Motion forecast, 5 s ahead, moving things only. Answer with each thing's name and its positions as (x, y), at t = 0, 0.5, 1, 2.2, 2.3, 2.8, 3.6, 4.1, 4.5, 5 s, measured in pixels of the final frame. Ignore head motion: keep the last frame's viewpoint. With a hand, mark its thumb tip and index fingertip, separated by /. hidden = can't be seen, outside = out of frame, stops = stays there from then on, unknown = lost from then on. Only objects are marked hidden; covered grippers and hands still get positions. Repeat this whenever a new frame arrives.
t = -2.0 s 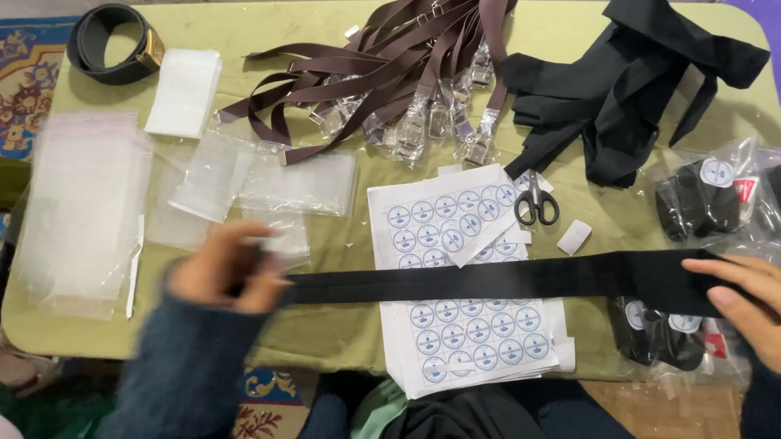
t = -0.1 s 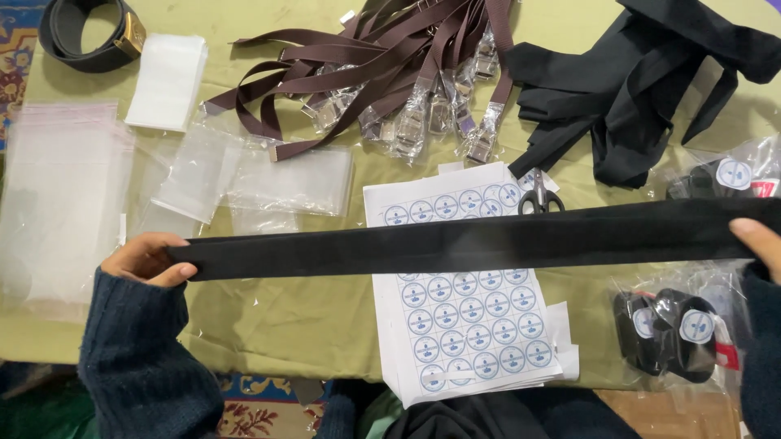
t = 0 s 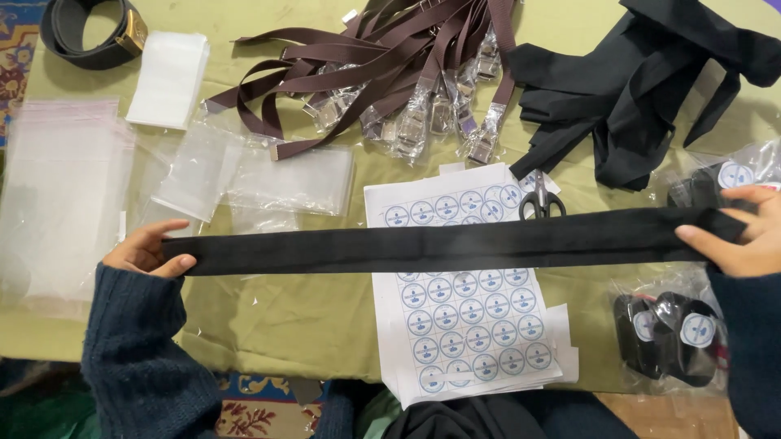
black necktie: (451, 246) (403, 247) (396, 246) (408, 258) (408, 261) (406, 263) (415, 262) stops
left hand: (194, 259)/(184, 224) (198, 264)/(193, 258) (191, 253)/(186, 241) (204, 245)/(178, 238) (205, 244)/(177, 238) (195, 251)/(175, 246) (214, 251)/(202, 242) (221, 247)/(204, 235) (220, 249)/(205, 236) (206, 250)/(163, 243)
right hand: (680, 230)/(726, 197) (627, 243)/(631, 217) (578, 268)/(550, 235) (490, 284)/(483, 259) (491, 284)/(485, 262) (497, 280)/(494, 266) (504, 272)/(502, 262) (507, 272)/(503, 273) (502, 273)/(505, 272) (501, 273)/(504, 277)

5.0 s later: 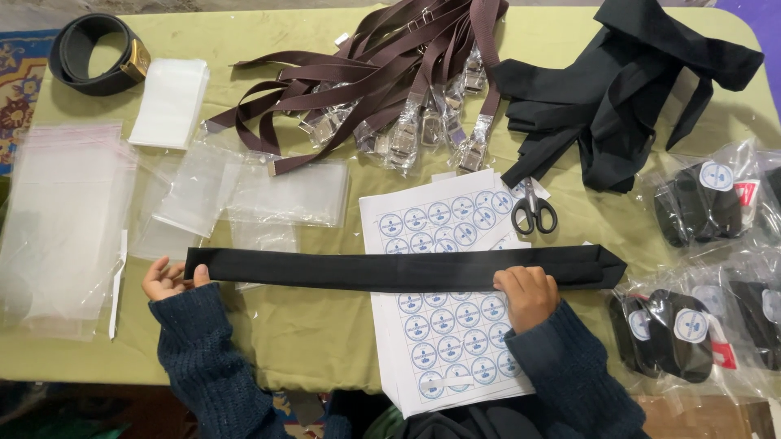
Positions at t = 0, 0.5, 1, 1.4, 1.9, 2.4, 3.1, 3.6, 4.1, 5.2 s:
black necktie: (406, 272) (408, 271) (475, 269) (473, 268) (475, 268) (475, 267) (481, 271) (464, 292) (485, 303) (479, 286)
left hand: (203, 267)/(161, 260) (215, 277)/(170, 280) (433, 304)/(436, 296) (438, 312)/(441, 305) (409, 276)/(401, 248) (355, 265)/(342, 264) (369, 302)/(387, 288) (442, 402)/(490, 369) (437, 319)/(435, 287) (428, 319)/(436, 289)
right hand: (494, 280)/(497, 284) (493, 282)/(495, 277) (482, 297)/(461, 289) (474, 298)/(456, 289) (478, 293)/(462, 286) (486, 286)/(468, 278) (486, 285)/(470, 280) (436, 369)/(445, 305) (455, 317)/(446, 288) (526, 260)/(534, 240)

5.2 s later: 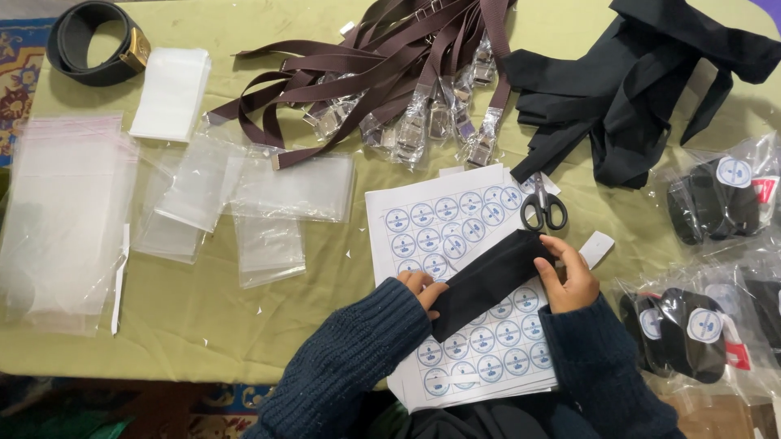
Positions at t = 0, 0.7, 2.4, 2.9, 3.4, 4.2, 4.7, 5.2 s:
black necktie: (488, 283) (495, 273) (511, 308) (515, 283) (508, 287) (513, 282) (476, 252) (480, 256)
clear plastic sleeve: (293, 187) (293, 187) (293, 187) (293, 187) (281, 178) (263, 175) (447, 171) (454, 174)
left hand: (436, 316)/(444, 285) (438, 307)/(441, 301) unknown
right hand: (537, 257)/(545, 238) (537, 258)/(515, 236) (528, 265)/(528, 249) (530, 261)/(536, 253) (520, 264)/(517, 256) (524, 264)/(517, 253) (493, 244)/(476, 234) (473, 226)/(469, 222)

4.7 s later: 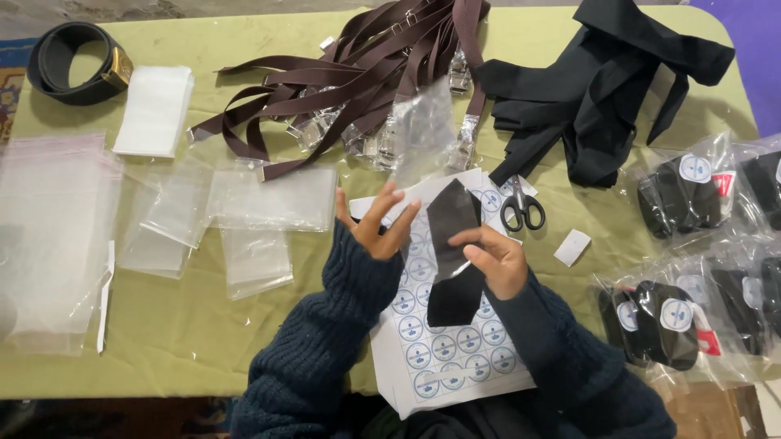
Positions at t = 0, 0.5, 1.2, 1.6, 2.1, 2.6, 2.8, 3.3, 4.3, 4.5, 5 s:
black necktie: (455, 254) (460, 258) (468, 245) (481, 239) (473, 254) (465, 264) (464, 265) (463, 269) (460, 277) (455, 286) (454, 291)
clear plastic sleeve: (421, 177) (431, 181) (446, 237) (392, 251) (401, 206) (403, 208) (405, 200) (402, 193) (390, 191) (378, 187) (374, 180)
left hand: (410, 218)/(412, 203) (436, 240)/(435, 245) (421, 317)/(408, 317) (304, 274)/(312, 284) (386, 249)/(402, 199) (436, 279)/(436, 222) (430, 247)/(429, 227) (437, 253)/(433, 255) (400, 214)/(403, 215) (387, 208)/(388, 218) (384, 203)/(380, 219)
right hand: (471, 246)/(455, 236) (452, 229)/(449, 226) (489, 206)/(469, 212) (500, 198)/(494, 204) (473, 222)/(485, 227) (449, 238)/(465, 243) (450, 240)/(463, 248) (446, 239)/(459, 247) (445, 248)/(448, 255) (441, 267)/(436, 254) (456, 275)/(435, 259)

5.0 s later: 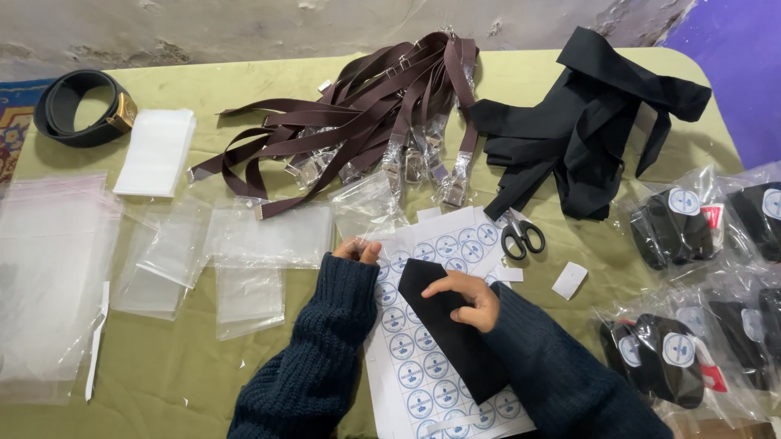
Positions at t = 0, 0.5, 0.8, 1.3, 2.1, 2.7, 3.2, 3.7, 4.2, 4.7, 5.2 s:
black necktie: (453, 329) (454, 325) (455, 326) (455, 331) (455, 327) (408, 291) (412, 276) (379, 253) (395, 256) (385, 247) (377, 244)
clear plastic sleeve: (370, 219) (380, 223) (377, 225) (378, 232) (394, 244) (344, 229) (392, 244) (346, 226) (387, 249) (374, 239) (371, 235)
left hand: (380, 242)/(377, 257) (382, 242)/(387, 256) (379, 246)/(387, 265) (391, 256)/(384, 267) (416, 288)/(412, 276) (382, 252)/(378, 243) (415, 270)/(406, 266) (396, 249)/(384, 243) (435, 311)/(430, 279) (403, 298)/(382, 222) (381, 268)/(350, 217)
right hand: (454, 313)/(432, 297) (455, 302)/(431, 283) (454, 302)/(430, 283) (456, 303)/(432, 286) (440, 290)/(447, 251) (431, 316)/(424, 269) (435, 296)/(435, 291) (435, 300)/(428, 279) (442, 289)/(448, 260) (443, 285)/(464, 292) (445, 285)/(449, 252)

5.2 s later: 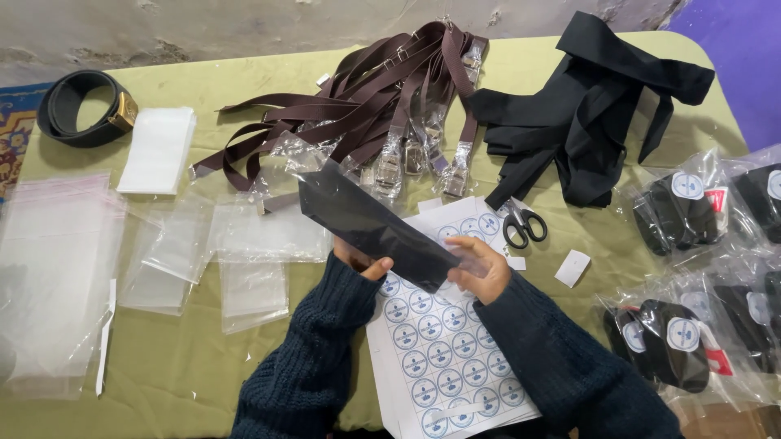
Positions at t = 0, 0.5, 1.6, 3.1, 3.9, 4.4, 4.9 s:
black necktie: (376, 228) (375, 229) (338, 211) (320, 226) stops
clear plastic sleeve: (370, 221) (381, 231) (333, 209) (306, 224) stops
black-handled scissors: (521, 222) (521, 222) (521, 222) (491, 227) (464, 275) (441, 302) (444, 290)
strip of round blue logo stickers: (481, 229) (481, 229) (465, 266) (453, 265) (358, 285) (361, 271) (373, 258)
left hand: (383, 259)/(351, 209) (403, 251)/(395, 229) (361, 233)/(304, 209) (421, 277)/(435, 252) (396, 260)/(426, 284) (399, 256)/(415, 281) (414, 252)/(418, 266)
right hand: (447, 274)/(450, 241) (450, 264)/(461, 269) (483, 265)/(458, 250) (491, 237)/(494, 212) (466, 287)/(447, 271) (446, 316)/(424, 304) (444, 305)/(430, 283)

